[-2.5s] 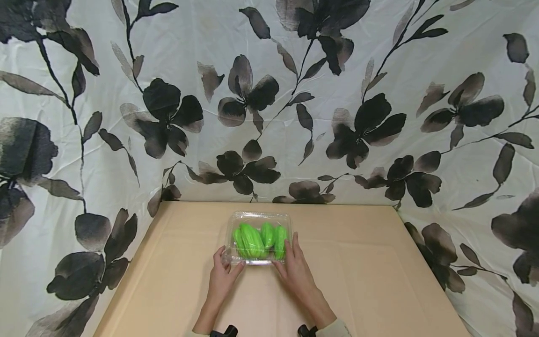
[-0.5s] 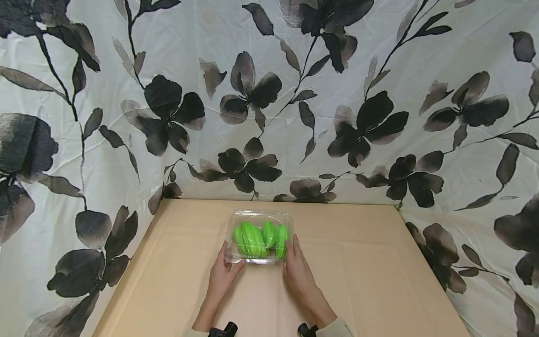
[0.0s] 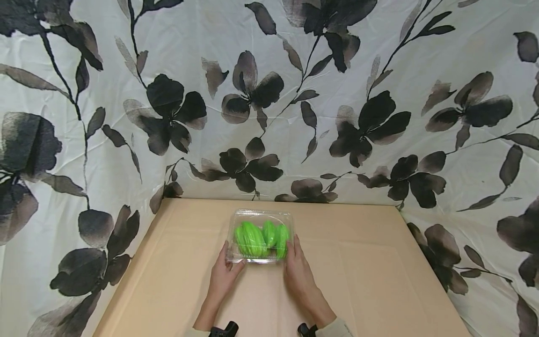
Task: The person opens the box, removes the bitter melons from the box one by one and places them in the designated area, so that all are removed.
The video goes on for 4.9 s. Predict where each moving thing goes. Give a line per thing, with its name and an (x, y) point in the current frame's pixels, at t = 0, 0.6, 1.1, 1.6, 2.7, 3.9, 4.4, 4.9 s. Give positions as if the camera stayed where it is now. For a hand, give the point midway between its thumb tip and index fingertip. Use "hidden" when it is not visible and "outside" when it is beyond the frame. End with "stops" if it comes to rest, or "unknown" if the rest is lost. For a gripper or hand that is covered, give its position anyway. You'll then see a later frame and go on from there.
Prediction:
right hand: (287, 249) (288, 249) (288, 246) (292, 240) (295, 221) (293, 215) (292, 214) (290, 213)

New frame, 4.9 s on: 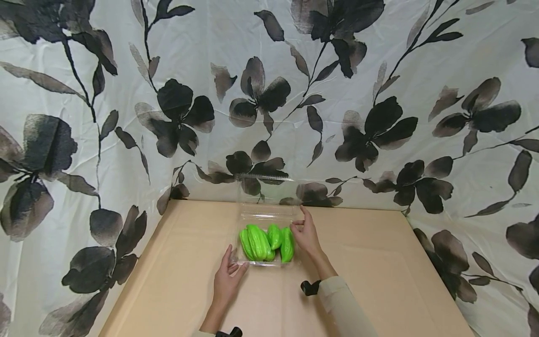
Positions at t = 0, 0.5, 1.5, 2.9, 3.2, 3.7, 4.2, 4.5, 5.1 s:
right hand: (295, 216) (291, 218) (289, 219) (291, 221) (287, 224) (282, 228) (277, 231) (275, 232) (271, 237)

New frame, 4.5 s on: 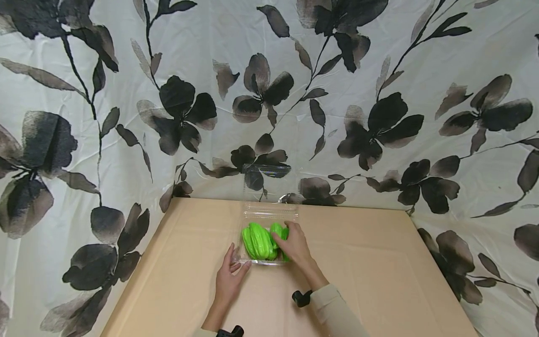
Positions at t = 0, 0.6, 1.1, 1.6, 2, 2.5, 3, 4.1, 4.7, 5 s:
small green bitter melon: (277, 234) (277, 235) (277, 235) (277, 234) (280, 233) (284, 232) (290, 230) (305, 230) (313, 235) (315, 237)
right hand: (278, 229) (274, 234) (275, 237) (277, 237) (279, 236) (284, 235) (291, 234) (307, 235) (314, 240) (316, 242)

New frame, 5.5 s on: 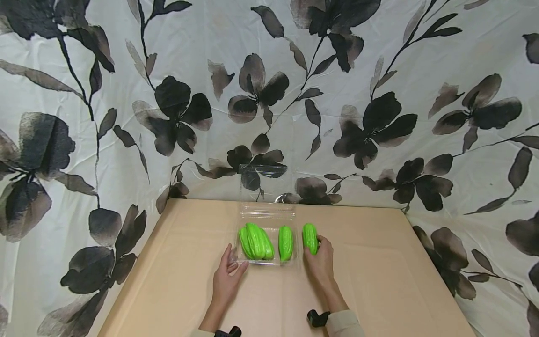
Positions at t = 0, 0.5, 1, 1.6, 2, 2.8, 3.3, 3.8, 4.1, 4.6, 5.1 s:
right hand: (311, 244) (310, 245) (309, 245) (311, 242) (311, 238) (309, 235) (304, 235) (298, 235) (292, 238) (284, 241) (273, 245)

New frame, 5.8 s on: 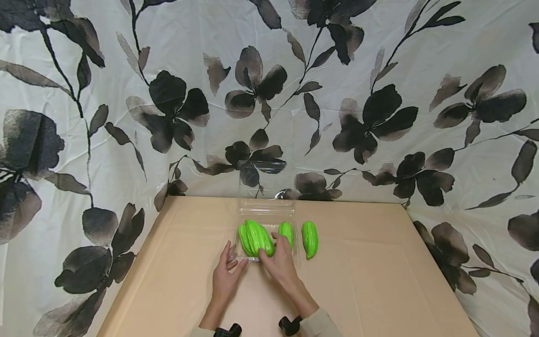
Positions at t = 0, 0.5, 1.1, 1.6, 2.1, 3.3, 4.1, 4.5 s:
large green bitter melon: (256, 238) (256, 238) (256, 237) (255, 237) (257, 237) (270, 234) (287, 231) (295, 230)
right hand: (264, 243) (260, 244) (257, 244) (258, 245) (260, 245) (274, 242) (291, 240) (299, 240)

